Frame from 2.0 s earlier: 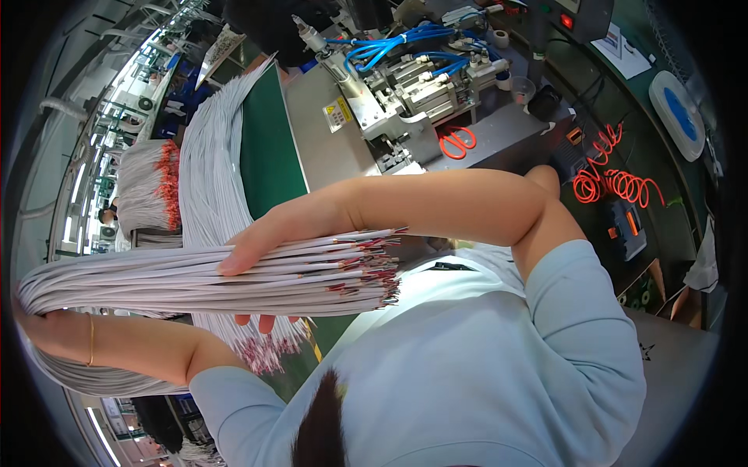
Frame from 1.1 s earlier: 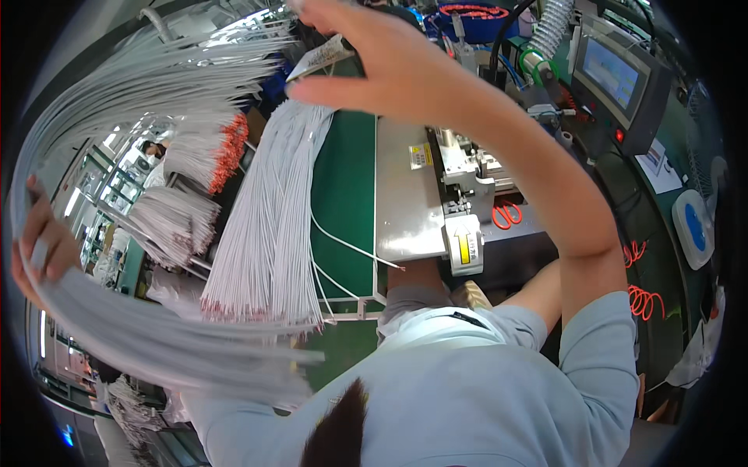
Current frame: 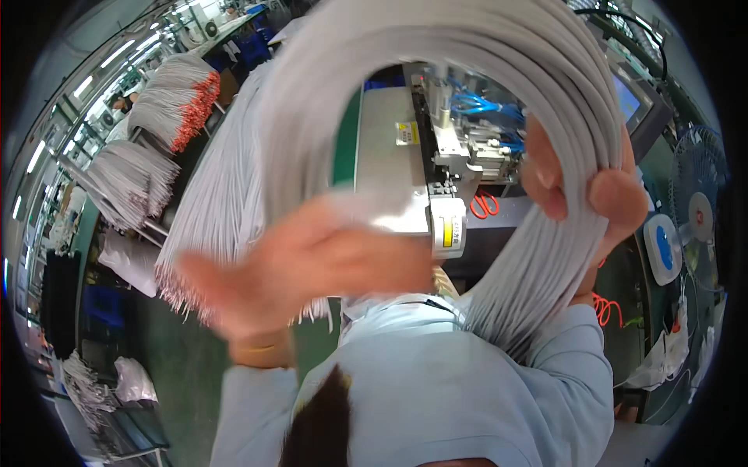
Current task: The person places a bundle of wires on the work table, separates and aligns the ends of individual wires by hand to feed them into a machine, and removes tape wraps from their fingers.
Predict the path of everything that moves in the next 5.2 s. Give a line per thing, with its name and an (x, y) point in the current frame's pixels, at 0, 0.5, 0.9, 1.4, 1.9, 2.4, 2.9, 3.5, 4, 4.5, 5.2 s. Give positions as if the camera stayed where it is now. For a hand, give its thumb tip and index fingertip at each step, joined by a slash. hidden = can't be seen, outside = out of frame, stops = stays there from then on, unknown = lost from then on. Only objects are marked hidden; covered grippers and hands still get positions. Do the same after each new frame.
bundle of white wires: (432, 26) (263, 75) (309, 146) (306, 157) (304, 163) (311, 166) (296, 164) stops
left hand: (176, 110)/(328, 55) outside (298, 107)/(305, 112) (307, 119)/(306, 126) (304, 163)/(305, 168) (392, 223)/(390, 187) (415, 235)/(413, 225) (430, 197)/(427, 201) (430, 196)/(424, 200) (425, 201)/(419, 198) (428, 193)/(425, 196)
right hand: (619, 196)/(529, 51) (454, 264)/(385, 250) (338, 178)/(337, 183) (383, 169)/(383, 168) (364, 285)/(363, 250) (450, 215)/(447, 190) (460, 192)/(460, 185) (439, 190)/(439, 188) (438, 194)/(440, 192) (439, 190)/(438, 187) (441, 194)/(445, 196)

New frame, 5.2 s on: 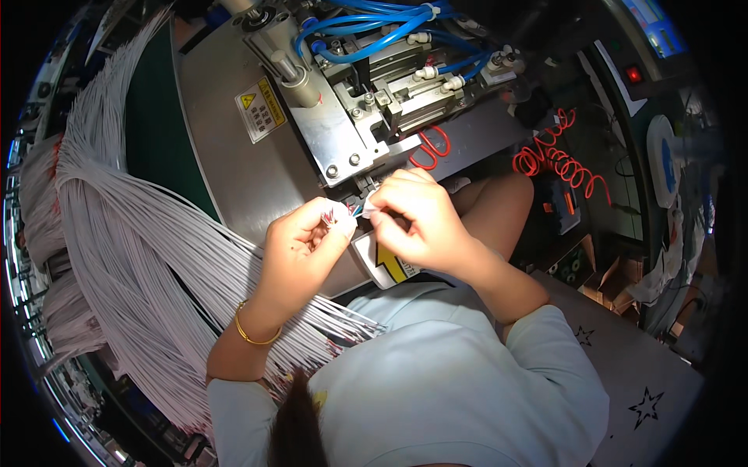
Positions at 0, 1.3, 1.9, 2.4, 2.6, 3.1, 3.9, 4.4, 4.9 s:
single white wire: (354, 212) (357, 205) (358, 204) hidden hidden hidden hidden (277, 193) (277, 193)
left hand: (349, 223)/(347, 228) (343, 221)/(336, 217) (351, 227)/(342, 231) (357, 229)/(346, 233) (360, 227)/(353, 233) (360, 230)/(356, 233) (360, 230)/(356, 229) (341, 224)/(336, 217) (369, 237)/(357, 227)
right hand: (371, 215)/(378, 213) (383, 185)/(389, 187) (386, 189)/(390, 189) (368, 224)/(372, 214) (368, 227)/(371, 216) (369, 218)/(380, 218) (372, 214)/(373, 210) (384, 183)/(391, 188) (382, 183)/(388, 186)

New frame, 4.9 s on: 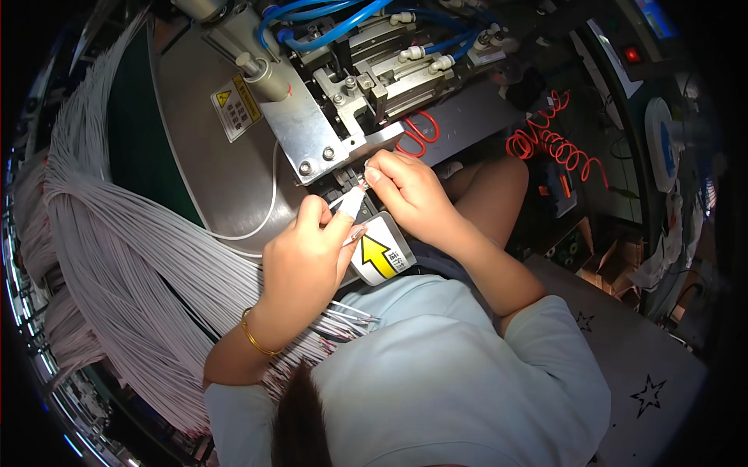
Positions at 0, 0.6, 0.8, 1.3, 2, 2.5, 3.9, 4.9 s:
single white wire: (337, 202) (349, 194) (259, 199) stops
single white wire: hidden hidden (342, 216) (343, 216) (344, 212) (342, 197) stops
left hand: (356, 231)/(343, 221) (350, 225)/(342, 210) (351, 229)/(344, 222) (348, 227)/(346, 225) (345, 225)/(340, 225) (329, 219)/(319, 217) (324, 217)/(323, 211) (325, 209)/(324, 209)
right hand: (367, 174)/(373, 177) (372, 180)/(379, 178) (354, 211)/(361, 204) (355, 224)/(357, 214) (350, 215)/(353, 207) (367, 172)/(375, 178) (378, 175)/(380, 168) (374, 179)/(379, 172)

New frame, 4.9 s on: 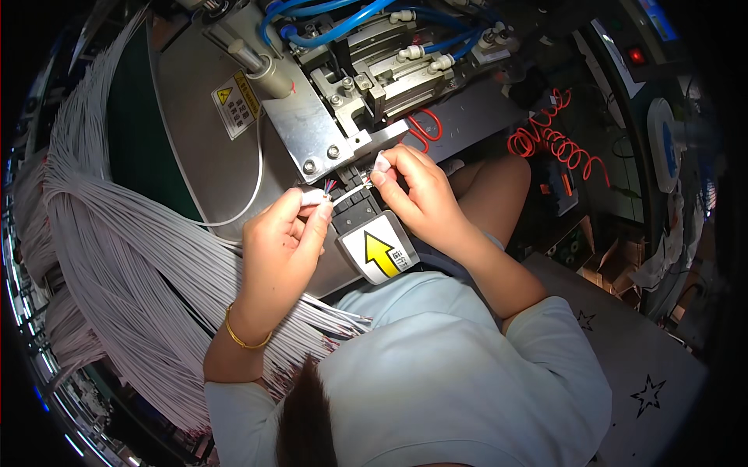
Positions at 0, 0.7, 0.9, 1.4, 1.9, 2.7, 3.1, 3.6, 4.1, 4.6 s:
single white wire: (346, 196) (259, 205) stops
single white wire: hidden (357, 208) (346, 211) (352, 221) (356, 208) (343, 199) (331, 208) (293, 189) stops
left hand: (327, 208)/(326, 208) (344, 222)/(342, 221) (346, 222)/(345, 219) (348, 224)/(344, 219) (344, 224)/(339, 220) (357, 227)/(347, 218) (355, 276)/(349, 267) (347, 220)/(346, 211) (353, 225)/(347, 228) (354, 225)/(349, 227)
right hand: (376, 177)/(381, 171) (361, 216)/(362, 206) (359, 214)/(359, 206) (367, 219)/(369, 214) (369, 192)/(373, 193) (373, 170)/(381, 172) (382, 168)/(385, 177) (360, 211)/(363, 197) (361, 221)/(360, 212) (367, 215)/(371, 209)

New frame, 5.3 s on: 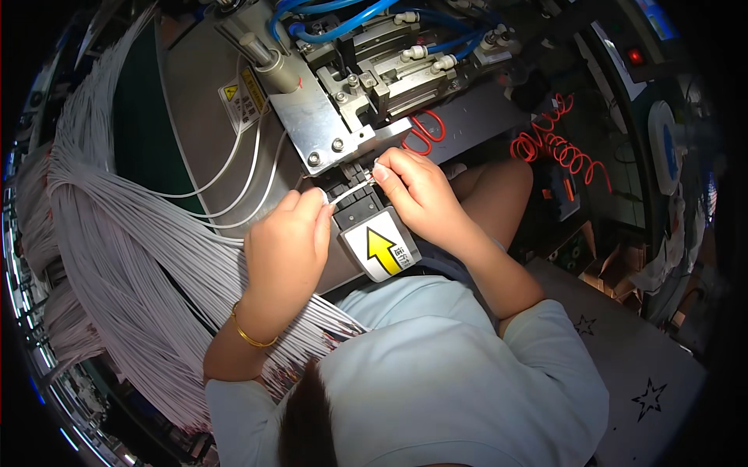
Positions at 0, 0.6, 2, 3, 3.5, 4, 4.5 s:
single white wire: (348, 194) (343, 198) (261, 198) stops
single white wire: hidden hidden (356, 187) (358, 209) (362, 219) (355, 209) (355, 197)
left hand: (331, 211)/(318, 215) (362, 226)/(350, 214) (354, 228)/(347, 225) (362, 221)/(362, 230) (361, 227)/(357, 226) (357, 220)/(357, 217) (350, 220)/(352, 219)
right hand: (377, 171)/(383, 175) (377, 172)/(383, 172) (378, 184)/(378, 181) (372, 216)/(369, 207) (370, 218)/(378, 212) (366, 206)/(369, 203) (374, 199)/(375, 194)

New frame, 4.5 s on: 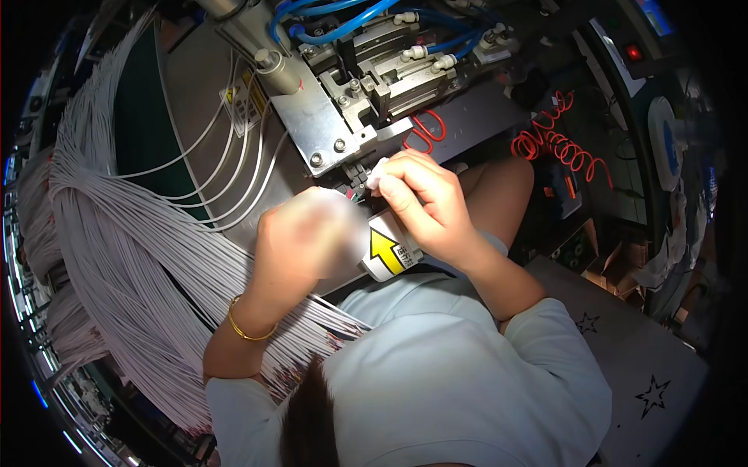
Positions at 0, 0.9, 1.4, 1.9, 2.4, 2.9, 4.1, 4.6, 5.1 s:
single white wire: (356, 194) (357, 200) (352, 194) (352, 197) (353, 195) (354, 196) (296, 217) hidden hidden
small bunch of white wires: hidden hidden hidden hidden hidden hidden hidden (342, 196) (348, 212)
left hand: (352, 217)/(353, 216) (342, 219)/(337, 215) (336, 210)/(328, 210) (338, 213)/(328, 213) (337, 211)/(328, 212) (338, 211)/(329, 211) (353, 314)/(348, 309) (350, 210)/(343, 230) (351, 214)/(353, 229)
right hand: (375, 196)/(376, 190) (382, 173)/(388, 180) (377, 170)/(384, 177) (377, 177)/(385, 178) (379, 178)/(384, 176) (377, 173)/(381, 170) (398, 160)/(398, 171) (362, 191)/(364, 184) (365, 205)/(360, 197)

